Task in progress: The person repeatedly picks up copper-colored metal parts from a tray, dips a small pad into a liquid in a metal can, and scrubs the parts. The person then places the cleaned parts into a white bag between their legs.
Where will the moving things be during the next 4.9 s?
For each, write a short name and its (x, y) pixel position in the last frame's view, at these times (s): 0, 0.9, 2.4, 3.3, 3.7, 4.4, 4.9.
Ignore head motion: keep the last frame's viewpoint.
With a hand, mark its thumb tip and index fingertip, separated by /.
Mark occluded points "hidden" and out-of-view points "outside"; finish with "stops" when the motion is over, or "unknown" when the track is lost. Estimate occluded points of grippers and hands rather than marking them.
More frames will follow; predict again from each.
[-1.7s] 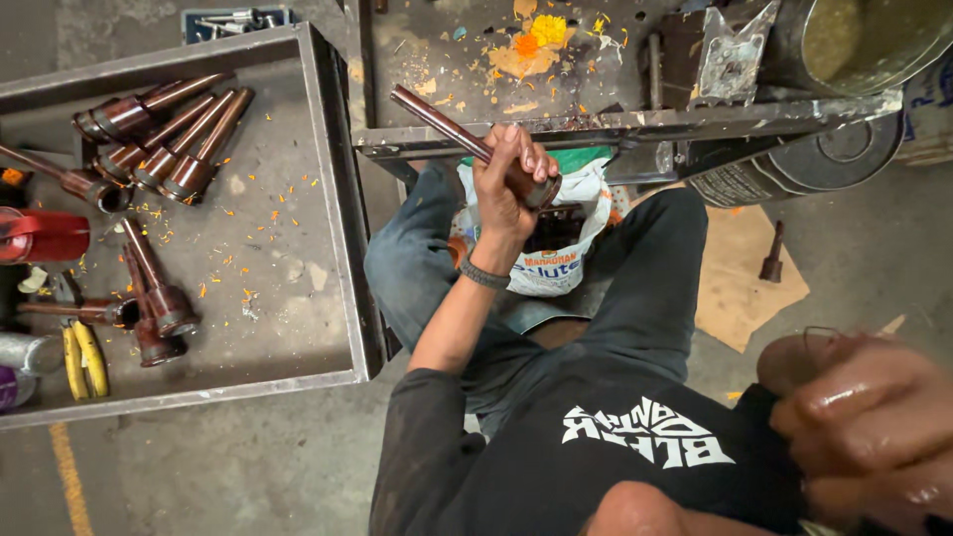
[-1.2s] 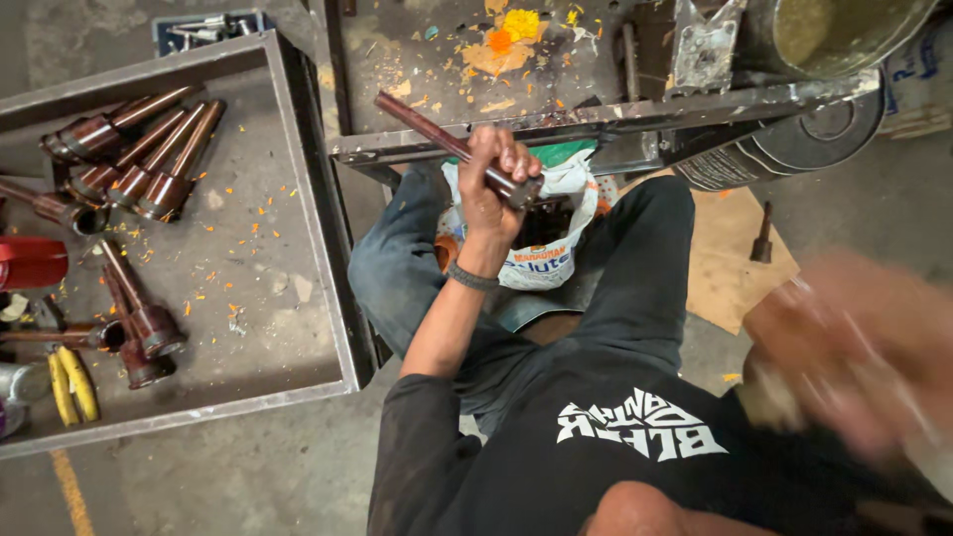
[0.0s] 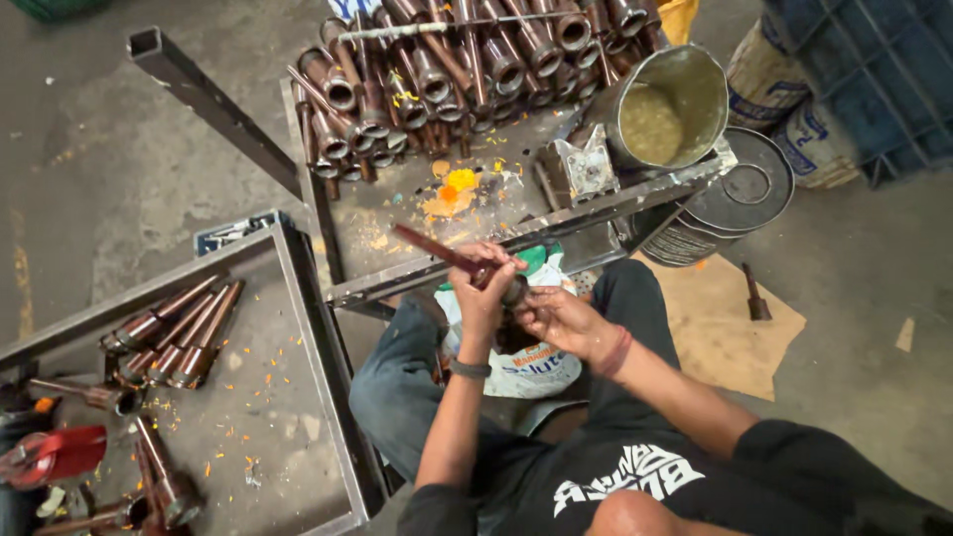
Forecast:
copper-colored metal part: (465, 264) (452, 266) (467, 265) (482, 265) (503, 247) (469, 277) (471, 281)
small scrubbing pad: (520, 298) (520, 275) (531, 302) (541, 294) (559, 276) (526, 318) (534, 309)
left hand: (510, 263)/(486, 254) (499, 260)/(482, 262) (517, 260)/(499, 264) (524, 263)/(507, 271) (540, 267)/(520, 257) (505, 257)/(492, 276) (504, 257)/(493, 283)
right hand: (528, 295)/(524, 297) (522, 272)/(513, 265) (539, 303)/(523, 290) (543, 304)/(534, 290) (557, 278)/(551, 271) (534, 316)/(521, 309) (539, 306)/(530, 293)

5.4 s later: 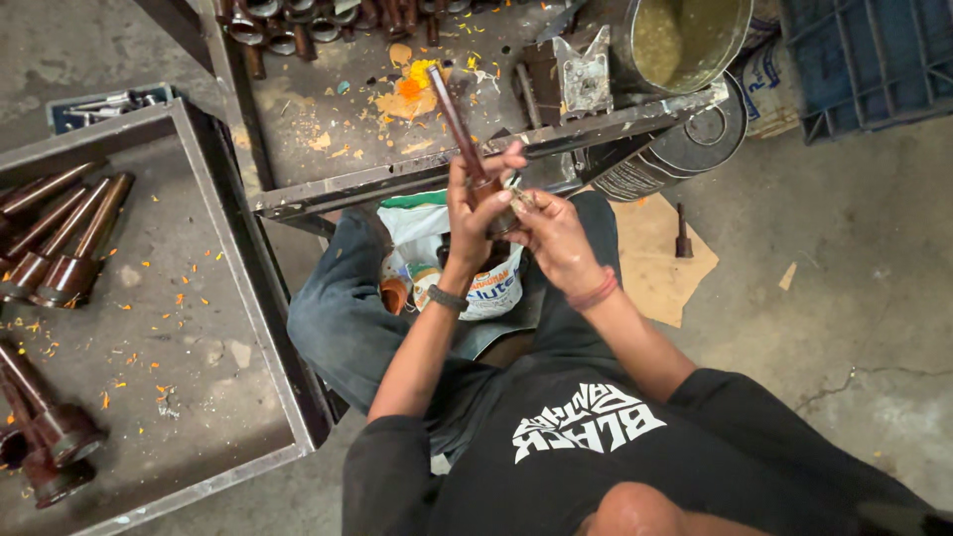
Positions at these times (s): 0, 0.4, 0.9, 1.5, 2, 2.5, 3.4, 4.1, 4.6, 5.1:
copper-colored metal part: (469, 153) (449, 162) (447, 164) (459, 172) (466, 167) (460, 167) hidden hidden hidden hidden
small scrubbing pad: (521, 199) (495, 228) (511, 213) (523, 209) (546, 192) (528, 214) (607, 263) hidden hidden hidden
left hand: (509, 192)/(489, 159) (488, 173)/(473, 165) (478, 170)/(474, 169) (470, 171)/(481, 175) (492, 177)/(481, 165) (496, 181)/(480, 170) (496, 224)/(502, 206) (503, 242)/(502, 235) (501, 236)/(492, 230) (407, 312)/(382, 282)
right hand: (519, 207)/(511, 201) (508, 224)/(497, 216) (517, 216)/(499, 205) (532, 212)/(517, 203) (565, 189)/(544, 185) (534, 219)/(517, 206) (602, 259)/(599, 255) (477, 334)/(482, 307) outside/(394, 514) (445, 479)/(426, 433)

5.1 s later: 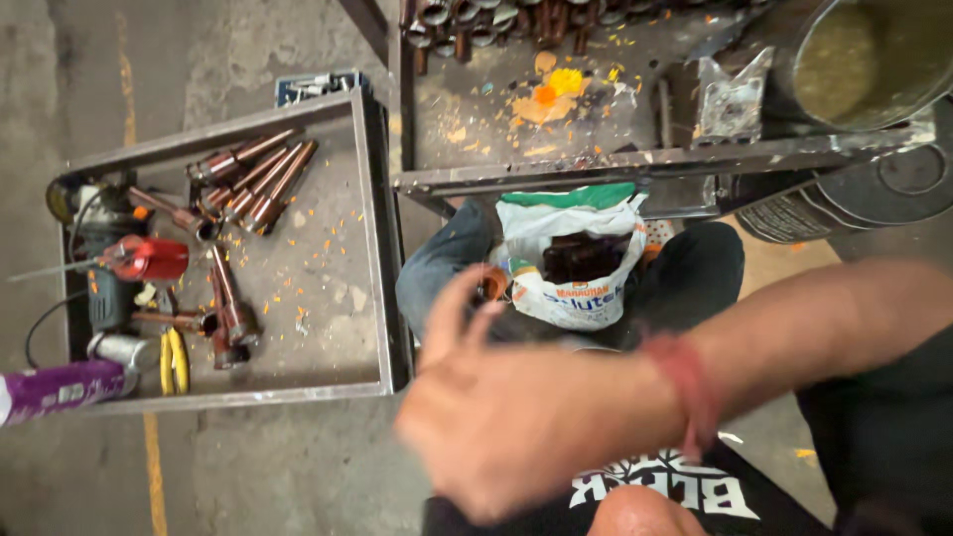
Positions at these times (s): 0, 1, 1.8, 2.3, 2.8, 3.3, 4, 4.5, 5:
copper-colored metal part: hidden (295, 245) (491, 137) (489, 139) (495, 142) (501, 143) (504, 147) stops
small scrubbing pad: hidden (752, 310) (825, 157) (874, 53) (873, 57) (898, 44) (888, 48) (909, 39) (788, 101)
left hand: (496, 303)/(481, 270) (321, 227)/(298, 214) (518, 141)/(503, 134) (513, 137)/(502, 131) (511, 136)/(505, 130) (516, 136)/(508, 131) (518, 137)/(514, 132) stops
right hand: (482, 453)/(474, 408) (776, 314)/(754, 301) (837, 56)/(837, 43) (892, 35)/(887, 27) (891, 38)/(869, 35) (888, 46)/(877, 34) (901, 43)/(879, 33) (931, 24)/(910, 20) (927, 29)/(915, 8)

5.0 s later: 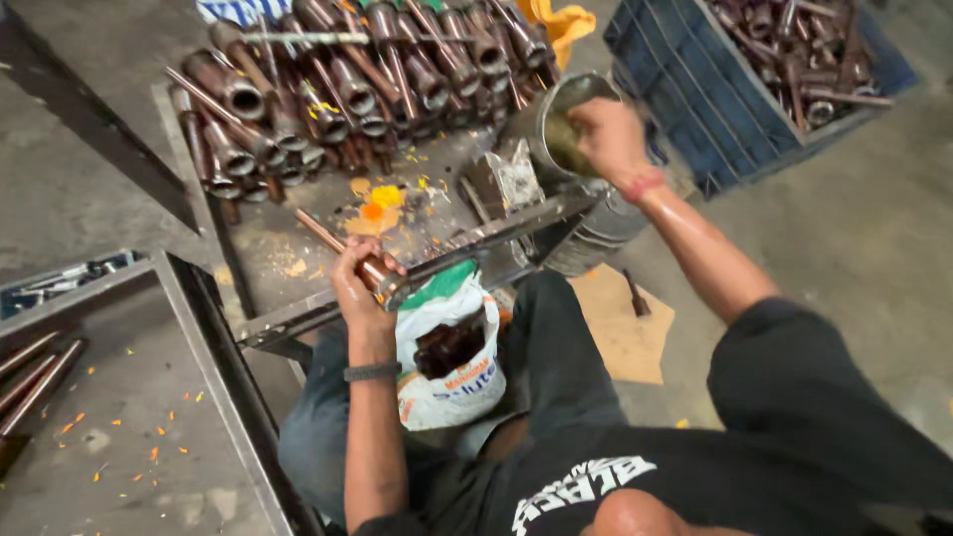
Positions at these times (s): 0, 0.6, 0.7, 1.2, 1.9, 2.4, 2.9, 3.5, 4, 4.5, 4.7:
copper-colored metal part: (354, 259) (351, 260) (354, 262) (327, 271) (338, 270) (352, 275) (363, 269) (362, 277) (353, 278) (357, 279) (366, 280)
small scrubbing pad: (546, 167) (491, 229) (449, 257) (403, 286) (418, 300) (433, 297) (438, 294) (440, 286) (433, 276) (436, 270) (437, 268)
left hand: (363, 244)/(359, 246) (362, 242)/(357, 243) (367, 243)/(358, 245) (363, 252)/(341, 259) (349, 246)/(366, 258) (363, 248)/(376, 257) (365, 255)/(383, 269) (340, 255)/(368, 266) (369, 248)/(382, 268) (378, 248)/(389, 268) (378, 247)/(390, 268)
right hand: (591, 114)/(580, 105) (507, 218)/(494, 216) (457, 255)/(449, 248) (416, 296)/(413, 293) (424, 298)/(421, 302) (435, 307)/(435, 306) (446, 297)/(443, 299) (443, 295)/(435, 285) (444, 286)/(443, 281) (444, 296)/(433, 293) (434, 278)/(431, 275)

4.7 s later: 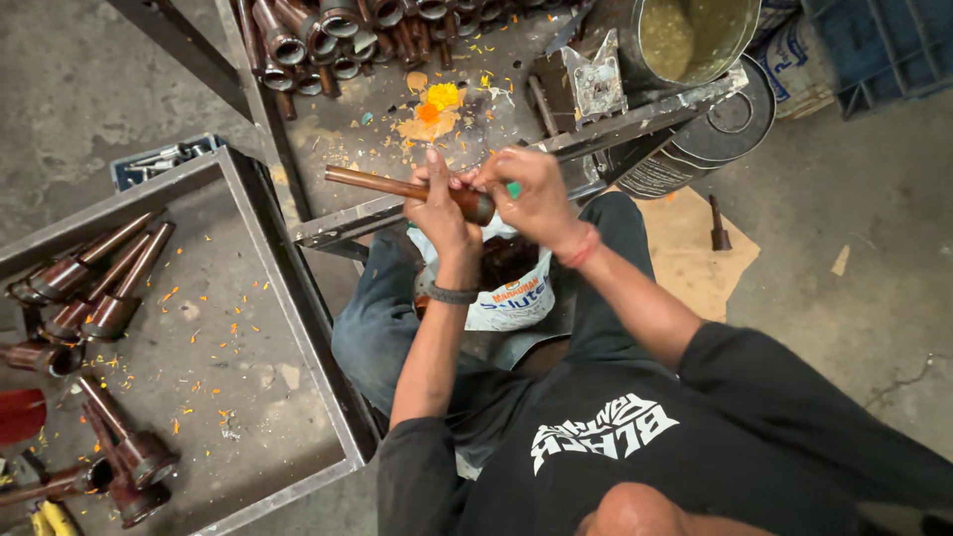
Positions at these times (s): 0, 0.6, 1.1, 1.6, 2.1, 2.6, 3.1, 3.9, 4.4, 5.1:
copper-colored metal part: (412, 191) (421, 174) (405, 170) (408, 174) (413, 176) (426, 176) (434, 174) (423, 178) (570, 231) hidden
small scrubbing pad: (486, 185) (491, 178) (489, 205) (481, 189) (492, 181) (500, 175) (492, 176) (498, 191) (672, 256) (742, 279)
left hand: (427, 155)/(439, 179) (454, 160)/(435, 155) (455, 164)/(428, 139) (461, 166)/(446, 158) (462, 165)/(451, 163) (464, 163)/(457, 163) (480, 170)/(470, 163) (460, 156)/(462, 161) (592, 238)/(579, 246) (547, 267)/(538, 269)
right hand: (481, 197)/(477, 194) (493, 182)/(485, 167) (496, 209)/(489, 199) (491, 191)/(483, 183) (490, 201)/(483, 199) (499, 179)/(492, 172) (505, 186)/(495, 185) (511, 204)/(498, 193) (669, 254)/(663, 247) (730, 272)/(729, 265)

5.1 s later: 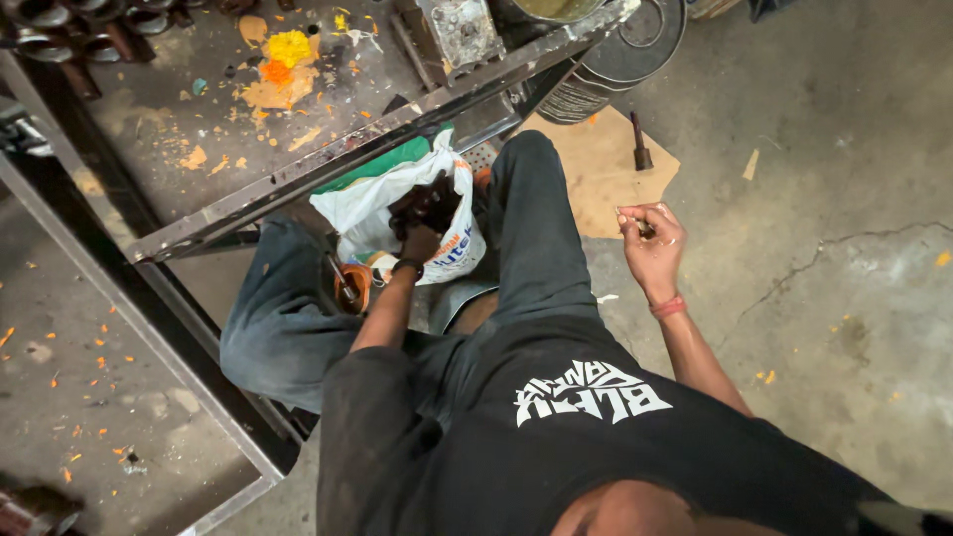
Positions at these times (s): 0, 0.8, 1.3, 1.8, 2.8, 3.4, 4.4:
copper-colored metal part: (22, 509) outside (70, 463) (263, 76) (269, 146) (276, 154) (253, 177)
small scrubbing pad: (637, 225) (532, 213) (532, 245) (617, 12) outside outside (361, 214)
left hand: (456, 226)/(448, 228) outside (102, 435)/(103, 455) (346, 126)/(319, 108) (318, 164)/(298, 152) (286, 157)/(284, 151) (286, 155)/(270, 166)
right hand: (626, 218)/(624, 212) (531, 209)/(529, 199) (535, 230)/(528, 221) (626, 12)/(616, 2) outside outside (364, 221)/(362, 221)

